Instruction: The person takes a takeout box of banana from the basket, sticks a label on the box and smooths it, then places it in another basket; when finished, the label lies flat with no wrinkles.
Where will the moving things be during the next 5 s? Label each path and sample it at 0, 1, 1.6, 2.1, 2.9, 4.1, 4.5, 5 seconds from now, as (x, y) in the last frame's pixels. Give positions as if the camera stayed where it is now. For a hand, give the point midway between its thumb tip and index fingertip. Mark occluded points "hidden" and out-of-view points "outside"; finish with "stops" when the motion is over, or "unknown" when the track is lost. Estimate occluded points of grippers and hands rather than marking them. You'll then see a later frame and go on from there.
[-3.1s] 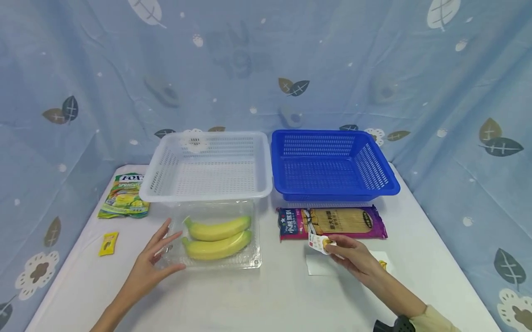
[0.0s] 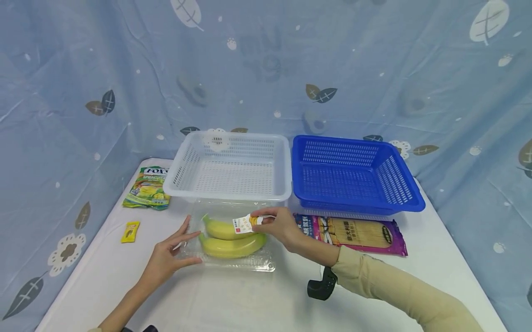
white banana label sticker: (247, 223) (234, 224) stops
right hand: (253, 225) (232, 222) (230, 227) (224, 229) (232, 212) (243, 245) (248, 243) (249, 246)

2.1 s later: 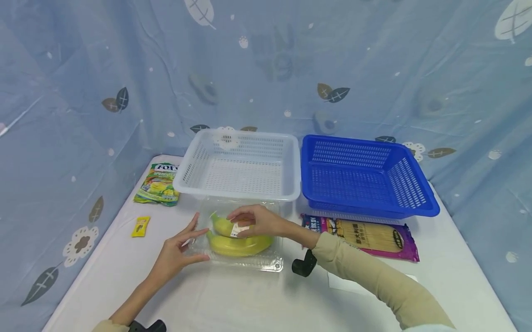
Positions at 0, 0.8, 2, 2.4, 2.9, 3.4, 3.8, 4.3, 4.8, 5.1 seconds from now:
white banana label sticker: (239, 226) (241, 225) (241, 224) (241, 224) (241, 224) (245, 225) (246, 227) (247, 229) (249, 226) (250, 221)
right hand: (232, 227) (240, 211) (251, 244) (256, 242) (256, 245) (260, 255) (264, 262) (268, 264) (273, 262) (276, 255)

